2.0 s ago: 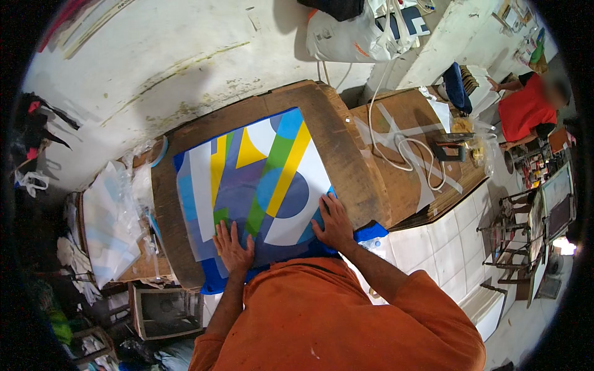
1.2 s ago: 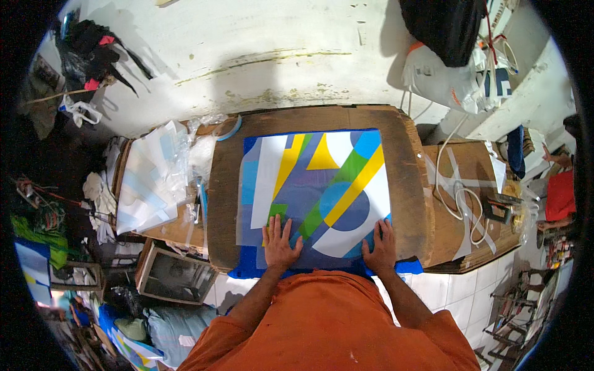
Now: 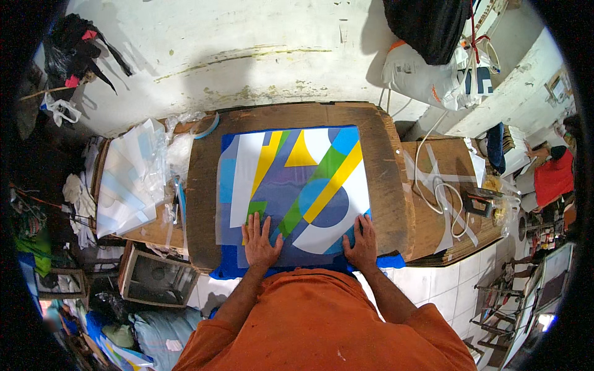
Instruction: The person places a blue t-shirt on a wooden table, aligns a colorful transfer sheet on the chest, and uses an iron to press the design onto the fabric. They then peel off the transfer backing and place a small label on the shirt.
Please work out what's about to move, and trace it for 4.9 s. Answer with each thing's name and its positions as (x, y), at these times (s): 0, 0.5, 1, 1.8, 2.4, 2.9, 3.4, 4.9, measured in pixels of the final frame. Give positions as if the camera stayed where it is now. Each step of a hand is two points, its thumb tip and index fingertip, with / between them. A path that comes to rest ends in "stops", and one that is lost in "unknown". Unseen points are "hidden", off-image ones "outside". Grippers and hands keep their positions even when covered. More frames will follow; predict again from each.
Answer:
black and silver corded iron: (479, 203) (479, 203) (479, 203) (479, 203) (479, 203) (489, 207) (451, 215) (359, 184)

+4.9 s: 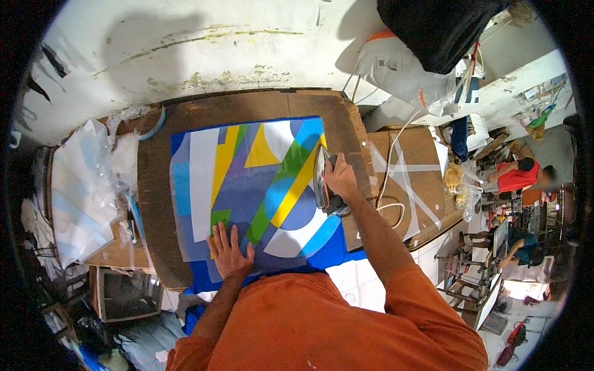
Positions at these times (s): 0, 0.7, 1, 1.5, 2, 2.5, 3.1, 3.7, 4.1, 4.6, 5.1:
black and silver corded iron: (327, 182) (326, 153) (329, 147) (329, 147) (321, 139) (302, 146) (264, 149) (206, 141) (240, 153) (261, 155) (268, 127)
right hand: (327, 162)/(336, 156) (324, 132)/(334, 130) (327, 125)/(336, 125) (333, 135)/(341, 121) (325, 127)/(331, 110) (304, 136)/(310, 118) (268, 144)/(269, 118) (207, 133)/(204, 112) (247, 149)/(244, 126) (276, 157)/(265, 134) (276, 125)/(261, 107)

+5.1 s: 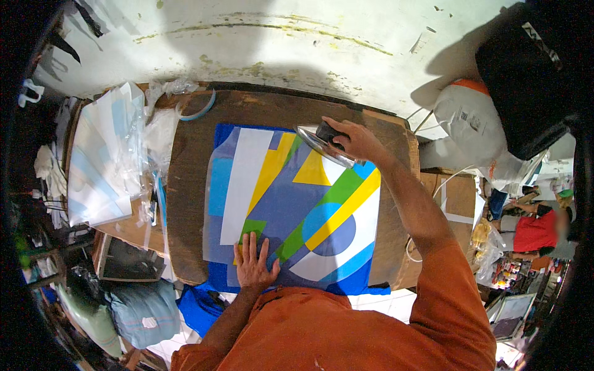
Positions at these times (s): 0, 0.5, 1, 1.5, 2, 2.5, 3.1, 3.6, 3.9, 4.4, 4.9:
black and silver corded iron: (329, 145) (323, 150) (322, 139) (329, 195) (289, 238) (266, 261) (280, 263) (307, 245) (322, 229) (358, 176) (328, 234)
left hand: (276, 260)/(266, 239) (275, 257)/(265, 236) (274, 256)/(264, 235) (272, 251)/(262, 230) (234, 269)/(232, 253) (227, 266)/(228, 253) (196, 266)/(195, 256) (195, 271)/(191, 260) (237, 271)/(234, 252) stops
right hand: (335, 142)/(323, 118) (328, 153)/(317, 128) (326, 134)/(322, 107) (334, 185)/(345, 167) (287, 234)/(307, 215) (262, 257)/(287, 240) (278, 267)/(302, 244) (306, 252)/(327, 232) (324, 235)/(339, 219) (362, 177)/(373, 161) (328, 241)/(345, 223)

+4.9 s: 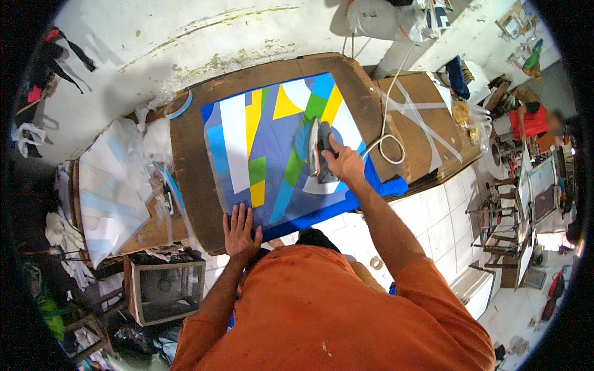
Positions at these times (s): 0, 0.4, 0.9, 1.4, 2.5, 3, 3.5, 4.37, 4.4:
black and silver corded iron: (320, 149) (324, 178) (339, 177) (345, 177) (328, 104) (352, 149) (317, 179) (289, 99) (289, 97)
left hand: (258, 228)/(249, 208) (257, 222)/(248, 205) (256, 221)/(248, 204) (252, 223)/(243, 208) (245, 241)/(229, 216) (252, 228)/(239, 208) (259, 223)/(244, 205) (252, 233)/(241, 214) (253, 233)/(241, 215)
right hand: (322, 153)/(329, 136) (327, 185)/(336, 167) (343, 182)/(352, 165) (350, 186)/(357, 167) (320, 108)/(327, 101) (355, 151)/(363, 141) (323, 183)/(329, 164) (293, 96)/(297, 83) (291, 93)/(296, 80)

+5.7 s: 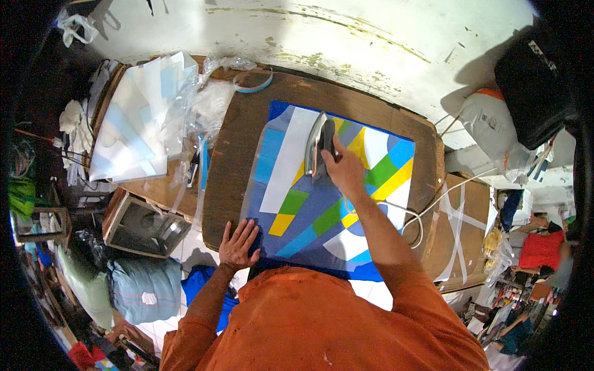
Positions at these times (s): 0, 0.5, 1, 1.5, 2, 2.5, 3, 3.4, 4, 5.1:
black and silver corded iron: (320, 146) (312, 145) (310, 140) (291, 194) (298, 200) (298, 208) (293, 217) (296, 226) (294, 230) (299, 242)
right hand: (324, 149)/(335, 132) (315, 147)/(326, 130) (312, 138)/(327, 121) (292, 198)/(310, 180) (297, 205)/(318, 189) (298, 213)/(317, 194) (296, 222)/(314, 200) (293, 228)/(316, 198) (288, 237)/(314, 208) (295, 253)/(320, 231)

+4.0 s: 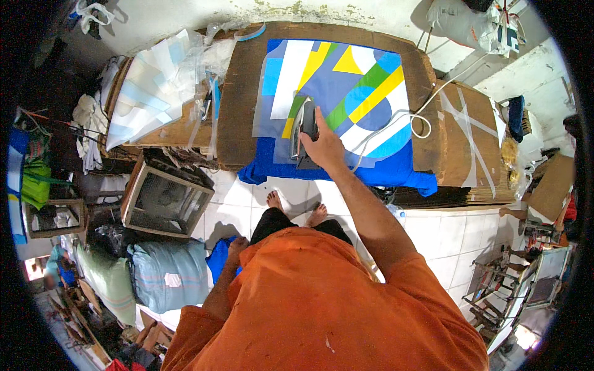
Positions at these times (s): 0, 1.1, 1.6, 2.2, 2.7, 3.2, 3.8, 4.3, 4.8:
black and silver corded iron: (305, 133) (308, 137) (343, 112) (374, 83) (383, 65) (383, 95) (405, 125) (487, 135) (481, 143)
left hand: (248, 240)/(245, 236) (280, 180)/(283, 158) (283, 186)/(288, 165) (283, 188)/(288, 169) (271, 177)/(276, 164) (273, 166)/(269, 152) (281, 134)/(278, 117) (247, 169)/(236, 157) (244, 186)/(230, 176)
right hand: (301, 139)/(320, 110) (310, 153)/(329, 127) (349, 118)/(364, 99) (379, 81)/(393, 69) (387, 60)/(396, 49) (381, 100)/(386, 78) (406, 140)/(410, 128) (480, 144)/(491, 143) (475, 149)/(478, 151)

